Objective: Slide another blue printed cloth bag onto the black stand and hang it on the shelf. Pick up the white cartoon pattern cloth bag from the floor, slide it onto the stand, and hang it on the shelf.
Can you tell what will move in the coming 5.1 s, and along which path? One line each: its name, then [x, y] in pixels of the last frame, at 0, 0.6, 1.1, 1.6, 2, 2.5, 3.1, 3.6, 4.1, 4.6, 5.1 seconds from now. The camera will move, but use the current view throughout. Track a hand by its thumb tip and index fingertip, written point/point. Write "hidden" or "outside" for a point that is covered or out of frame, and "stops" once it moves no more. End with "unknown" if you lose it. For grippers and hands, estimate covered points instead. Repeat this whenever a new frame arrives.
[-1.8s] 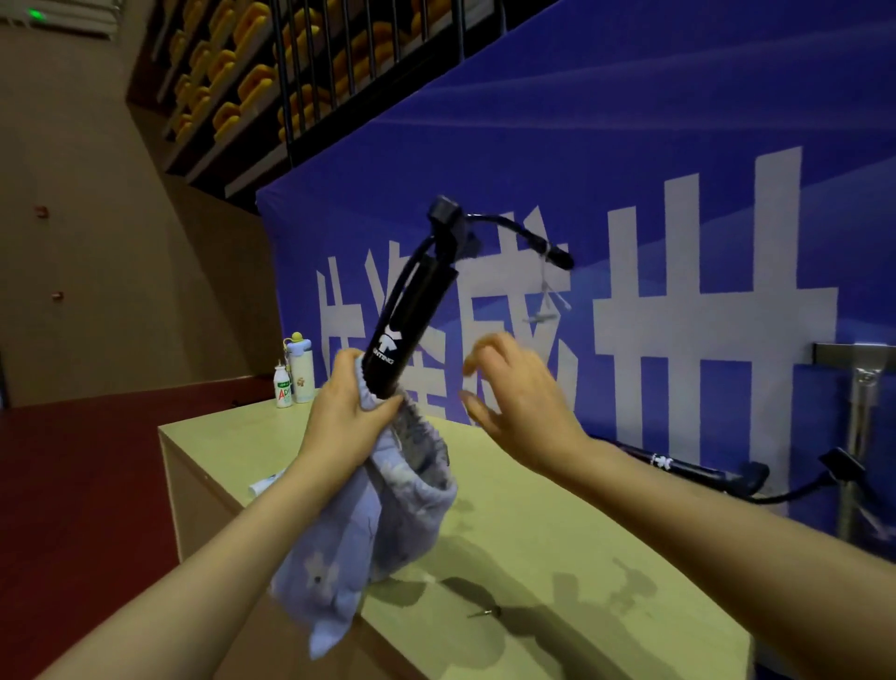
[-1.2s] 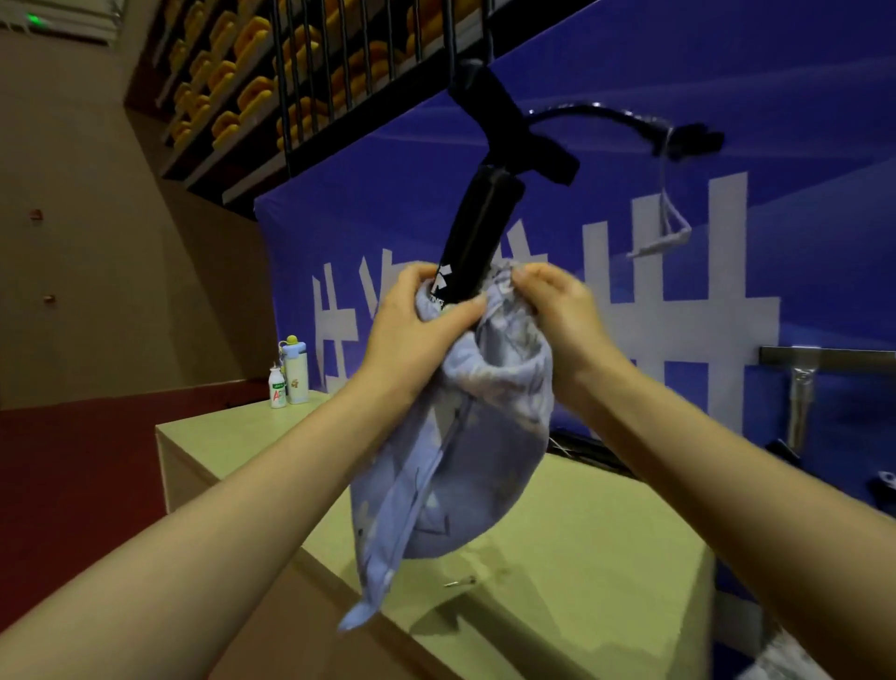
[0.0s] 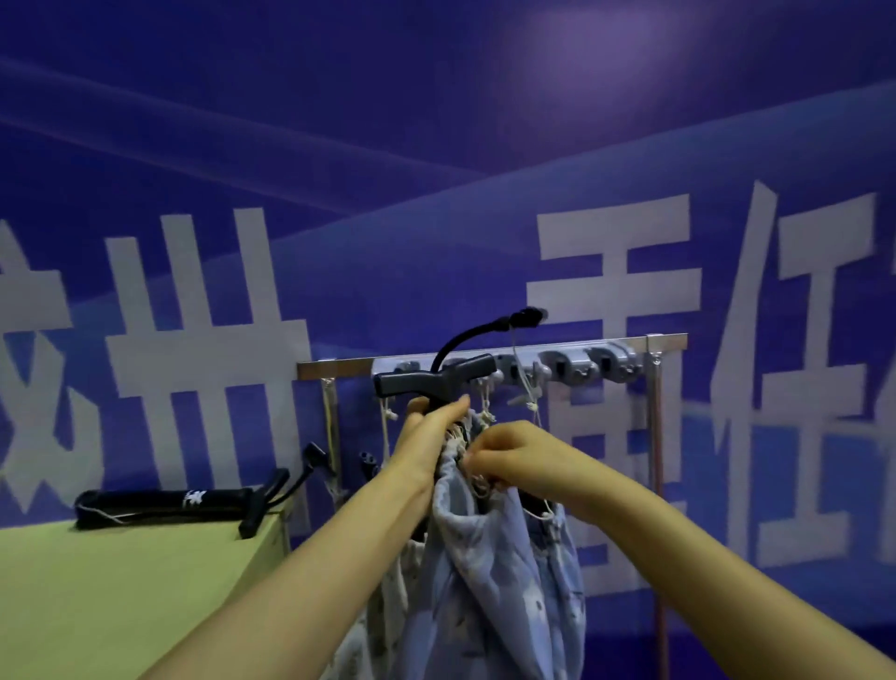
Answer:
blue printed cloth bag: [476, 582] [658, 595] [653, 585] [627, 522] [618, 497] [628, 500] [601, 497] [594, 507] [600, 512] [582, 539] hidden
black hand pump (stand): [437, 400] [569, 459] [690, 512] [678, 497] [665, 480] [676, 477] [636, 455] [613, 457] [588, 460] [560, 463] hidden
right hand: [463, 459]/[476, 483] [593, 389]/[599, 403] [614, 372]/[619, 385] [618, 364]/[618, 378] [588, 354]/[587, 362] [604, 361]/[612, 371] [597, 363]/[599, 379] [589, 408]/[576, 415] [590, 379]/[588, 379] [437, 408]/[432, 413] [57, 634]/[65, 618]

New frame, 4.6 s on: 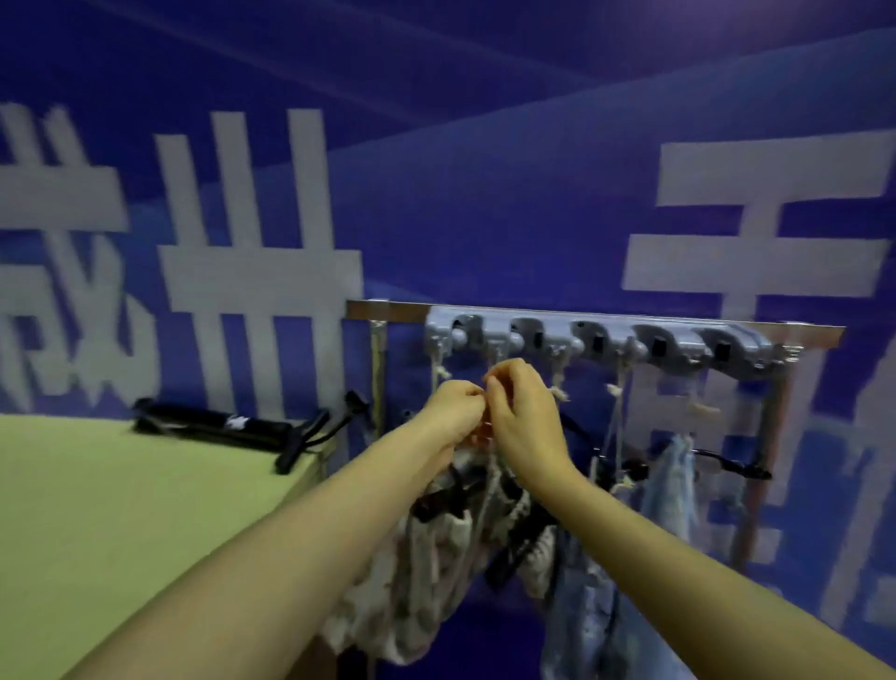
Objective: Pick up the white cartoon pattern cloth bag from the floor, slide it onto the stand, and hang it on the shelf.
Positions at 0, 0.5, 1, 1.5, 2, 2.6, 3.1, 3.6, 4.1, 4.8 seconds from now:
left hand: [490, 403]/[504, 411] [19, 501]/[36, 501] outside outside unknown
right hand: [493, 375]/[486, 380] [49, 559]/[64, 540] outside outside outside outside outside outside outside unknown

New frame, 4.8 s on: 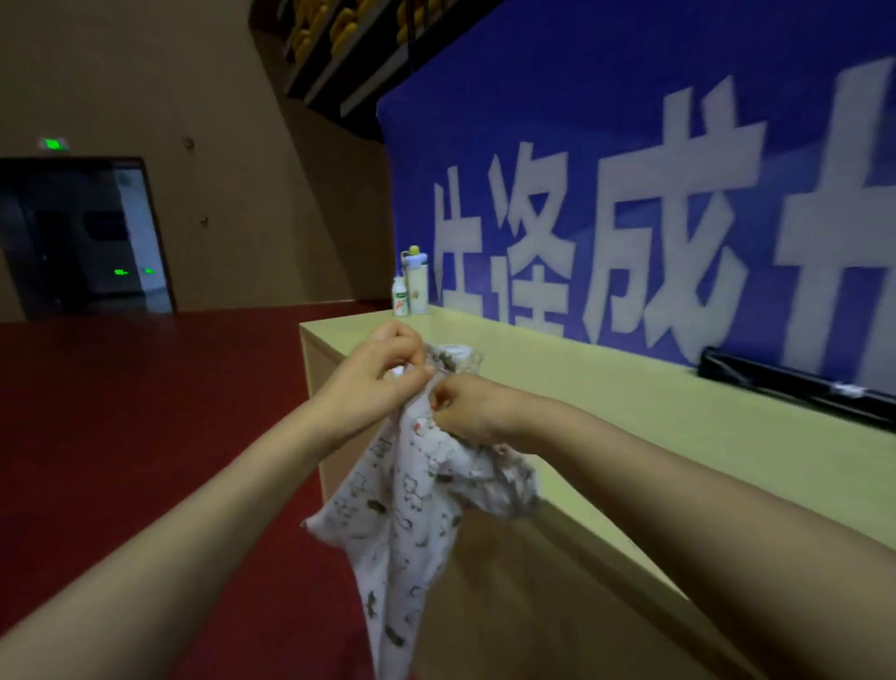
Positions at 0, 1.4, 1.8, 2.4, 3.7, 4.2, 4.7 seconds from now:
white cartoon pattern cloth bag: [413, 498] [639, 404] [632, 398] [557, 385] outside hidden hidden
black hand pump (stand): [819, 391] [838, 393] [793, 344] [709, 268] [864, 165] hidden hidden
left hand: [434, 369]/[420, 382] [666, 316]/[649, 337] [630, 295]/[635, 319] [579, 238]/[580, 251] outside/[853, 98] unknown
right hand: [432, 416]/[438, 425] [819, 394]/[828, 392] [787, 350]/[791, 335] [711, 296]/[694, 255] outside unknown

